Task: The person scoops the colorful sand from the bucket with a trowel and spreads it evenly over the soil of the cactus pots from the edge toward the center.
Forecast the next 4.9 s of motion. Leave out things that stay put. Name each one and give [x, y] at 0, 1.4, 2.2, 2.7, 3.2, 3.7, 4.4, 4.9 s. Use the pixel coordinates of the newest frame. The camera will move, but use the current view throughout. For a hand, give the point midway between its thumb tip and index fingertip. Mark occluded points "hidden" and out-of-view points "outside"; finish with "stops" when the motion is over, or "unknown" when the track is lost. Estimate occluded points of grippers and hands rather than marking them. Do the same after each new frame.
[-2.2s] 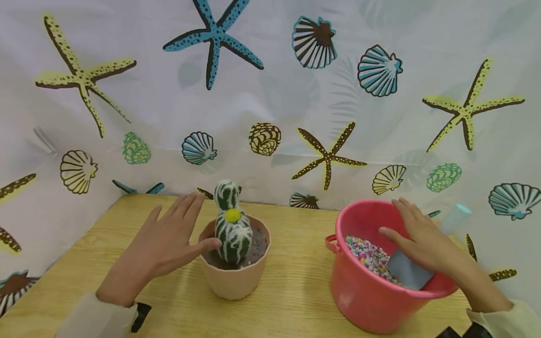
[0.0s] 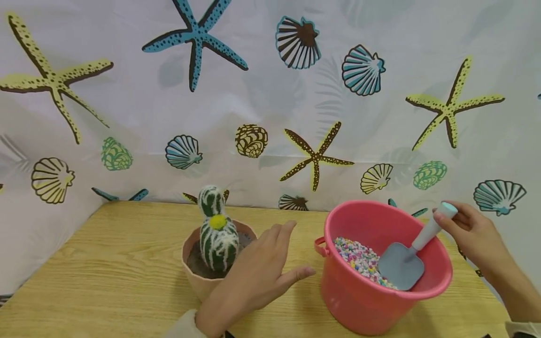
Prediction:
light blue plastic trowel: [413, 250] [406, 225] [390, 244] [373, 244] [375, 236] [381, 227] [388, 228] [394, 225]
pink plastic bucket: [383, 269] [384, 259] [379, 273] [379, 272] [381, 266] [386, 262] [390, 260] [390, 260]
left hand: [288, 236] [325, 224] [324, 233] [324, 233] [323, 228] [331, 224] [334, 223] [329, 227]
right hand: [406, 204] [386, 199] [386, 206] [374, 207] [376, 204] [382, 198] [389, 197] [392, 194]

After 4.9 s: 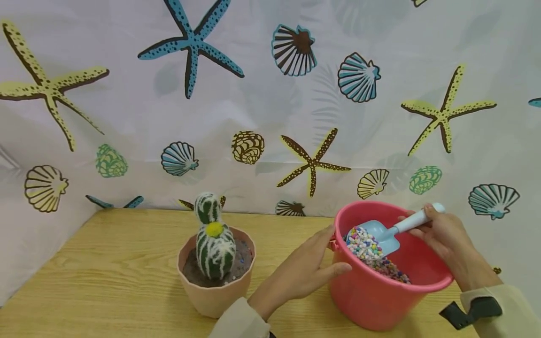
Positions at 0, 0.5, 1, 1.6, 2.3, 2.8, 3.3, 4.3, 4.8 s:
light blue plastic trowel: [393, 231] [398, 222] [394, 217] [370, 214] [339, 209] [318, 207] [299, 207] [280, 218] [277, 223]
left hand: [328, 233] [316, 244] [285, 257] [242, 277] [191, 264] [190, 244] [191, 246] stops
right hand: [389, 198] [400, 190] [397, 187] [381, 186] [352, 182] [336, 181] [319, 181] [294, 186] [288, 189]

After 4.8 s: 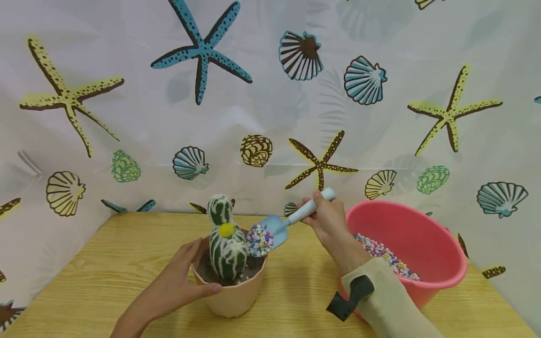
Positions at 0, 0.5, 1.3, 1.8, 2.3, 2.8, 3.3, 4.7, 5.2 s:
light blue plastic trowel: [287, 223] [285, 222] [285, 216] [281, 220] [289, 216] [307, 209] [323, 208] [386, 203] [409, 209]
right hand: [296, 190] [293, 187] [288, 177] [283, 181] [295, 176] [314, 169] [332, 168] [396, 167] [418, 174]

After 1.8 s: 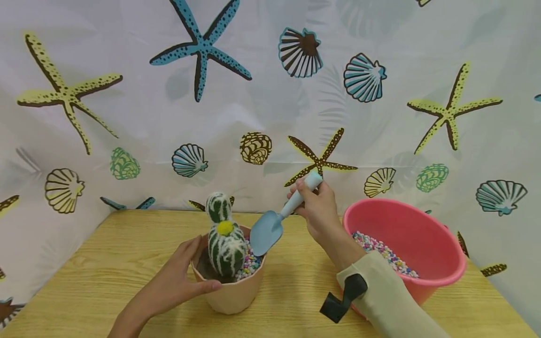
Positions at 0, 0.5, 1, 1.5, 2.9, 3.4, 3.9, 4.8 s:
light blue plastic trowel: [280, 218] [288, 214] [306, 206] [322, 206] [385, 201] [409, 207] [408, 211] [385, 218]
right hand: [282, 179] [294, 174] [314, 167] [331, 166] [395, 165] [417, 172] [407, 173] [362, 192]

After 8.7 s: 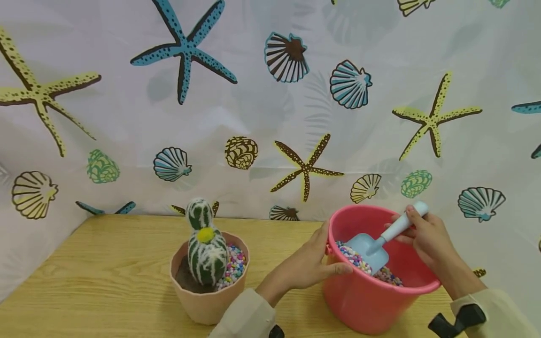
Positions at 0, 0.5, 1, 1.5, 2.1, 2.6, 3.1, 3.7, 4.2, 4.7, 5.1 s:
light blue plastic trowel: [380, 243] [384, 238] [387, 231] [384, 228] [379, 222] [362, 223] [343, 223] [324, 225] [313, 225] [300, 226] [291, 228]
left hand: [324, 232] [325, 231] [325, 231] [324, 230] [307, 233] [291, 237] [275, 248] [260, 262] [246, 277] [222, 291] [198, 284]
right hand: [376, 203] [379, 203] [386, 201] [387, 197] [384, 195] [371, 194] [353, 193] [335, 194] [325, 193] [315, 195] [307, 195]

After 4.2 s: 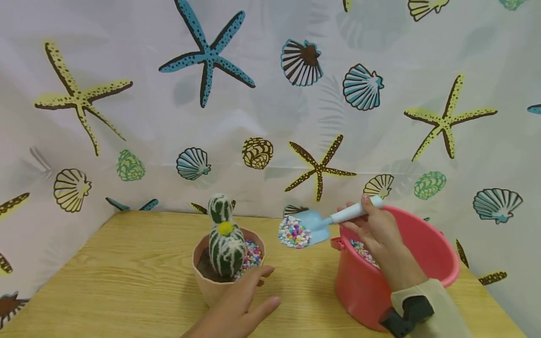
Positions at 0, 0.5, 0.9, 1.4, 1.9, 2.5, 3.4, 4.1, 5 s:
light blue plastic trowel: [326, 222] [313, 223] [305, 224] [300, 226] [291, 230] [290, 230] [287, 235] [282, 231] [281, 228]
left hand: [263, 268] [241, 280] [218, 274] [201, 258] [207, 245] [206, 250] stops
right hand: [338, 191] [328, 193] [320, 193] [313, 195] [307, 198] [304, 199] [298, 200] [285, 194] [281, 189]

